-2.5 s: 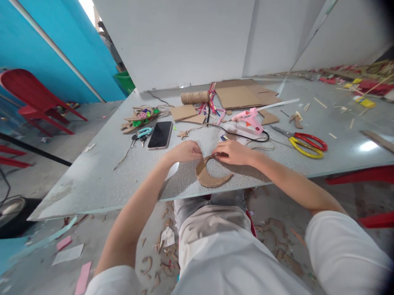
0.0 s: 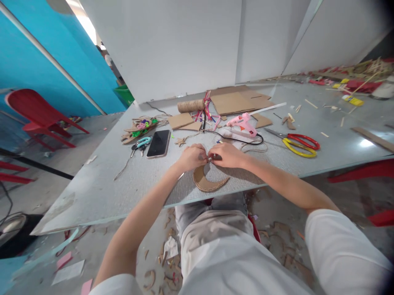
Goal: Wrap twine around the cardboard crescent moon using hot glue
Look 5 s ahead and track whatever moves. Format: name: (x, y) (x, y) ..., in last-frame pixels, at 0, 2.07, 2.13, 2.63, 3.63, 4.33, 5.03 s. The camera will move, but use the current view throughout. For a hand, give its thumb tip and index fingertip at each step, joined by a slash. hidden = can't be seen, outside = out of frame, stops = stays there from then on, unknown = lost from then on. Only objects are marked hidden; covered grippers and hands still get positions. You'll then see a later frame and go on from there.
cardboard crescent moon: (202, 181) (190, 159) (189, 158) (183, 159) (180, 156) (183, 155) (184, 155)
red and yellow scissors: (293, 142) hidden (307, 136) (226, 149) (217, 139) stops
short piece of twine: (207, 160) (202, 135) (201, 134) (195, 133) (191, 130) (195, 132) (194, 133)
left hand: (206, 161)/(206, 161) (196, 142)/(198, 137) (195, 140)/(197, 135) (187, 133)/(189, 130) (185, 134)/(183, 128) (188, 136)/(188, 132) (190, 137)/(190, 135)

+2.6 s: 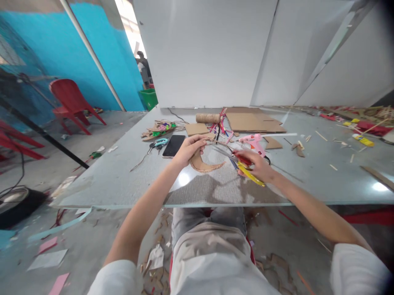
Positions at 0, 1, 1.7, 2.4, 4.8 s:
cardboard crescent moon: (198, 164) (195, 160) (197, 161) (199, 161) (204, 179)
red and yellow scissors: (240, 162) (231, 152) (231, 152) (231, 150) (304, 174)
short piece of twine: (213, 143) (209, 140) (211, 142) (211, 143) (217, 156)
left hand: (207, 142)/(208, 140) (204, 142)/(203, 137) (205, 145)/(207, 141) (206, 146)/(208, 144) (210, 161)/(214, 158)
right hand: (236, 171)/(234, 157) (228, 158)/(235, 148) (229, 156)/(237, 148) (230, 156)/(239, 148) (284, 160)/(290, 155)

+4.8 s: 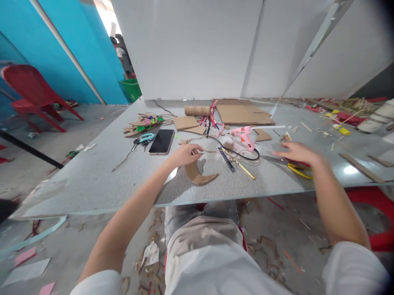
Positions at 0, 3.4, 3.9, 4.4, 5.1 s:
cardboard crescent moon: (195, 175) (213, 171) stops
red and yellow scissors: (292, 165) (263, 160) stops
pink hot glue gun: (243, 134) hidden hidden (206, 148) (235, 130)
left hand: (201, 156)/(204, 152) (222, 187)/(216, 176) stops

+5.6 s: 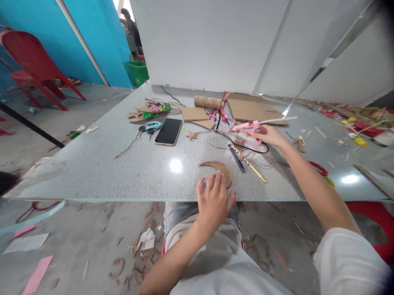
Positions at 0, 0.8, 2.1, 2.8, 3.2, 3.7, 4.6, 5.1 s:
cardboard crescent moon: (225, 170) (225, 174) (229, 185) (230, 184) (230, 183) (230, 180) stops
short piece of twine: (217, 147) (217, 147) (209, 169) (210, 169) (211, 168) (213, 167) (217, 166) (219, 166)
left hand: (233, 188)/(227, 175) (211, 180)/(211, 172) (203, 176)/(204, 171) (206, 177)/(207, 171) (207, 176)/(207, 172) (206, 177)/(207, 171) (203, 174)/(200, 173) (204, 176)/(204, 172)
right hand: (252, 136)/(256, 133) (217, 147)/(218, 149) (210, 166)/(212, 168) (210, 166)/(213, 167) (212, 165)/(213, 163) (212, 161)/(214, 159) (252, 137)/(251, 140) (242, 133)/(244, 133)

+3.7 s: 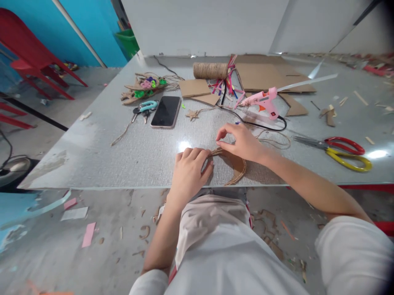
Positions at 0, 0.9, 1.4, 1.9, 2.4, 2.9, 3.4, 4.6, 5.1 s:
pink hot glue gun: (263, 100) (264, 99) (260, 100) (259, 152) (255, 163) (245, 161) (240, 144) (248, 124) (229, 105)
left hand: (211, 162)/(211, 155) (207, 159)/(203, 158) (207, 161)/(208, 157) (216, 166)/(219, 157) stops
right hand: (217, 144)/(219, 141) (267, 110)/(265, 114) (253, 107)/(256, 106) (259, 150)/(260, 152) (255, 157)/(262, 160) (246, 155)/(255, 157) (247, 143)/(257, 143) (255, 134)/(254, 123) (227, 118)/(230, 110)

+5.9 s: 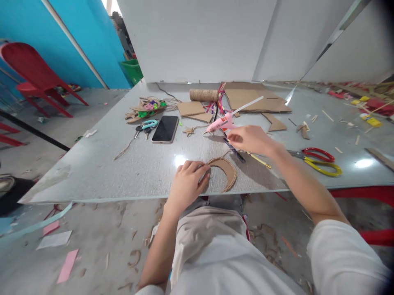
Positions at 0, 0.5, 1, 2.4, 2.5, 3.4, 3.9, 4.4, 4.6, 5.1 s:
short piece of twine: (215, 160) (214, 162) (213, 167) stops
left hand: (207, 174)/(211, 168) (210, 183)/(212, 175) stops
right hand: (231, 144)/(229, 142) (215, 159)/(215, 161) (214, 165)/(216, 166) (208, 167)/(210, 164) (208, 167)/(209, 164) (214, 165)/(213, 160) (211, 164)/(211, 163) (210, 165)/(210, 166) (209, 165)/(210, 166) (215, 165)/(217, 165)

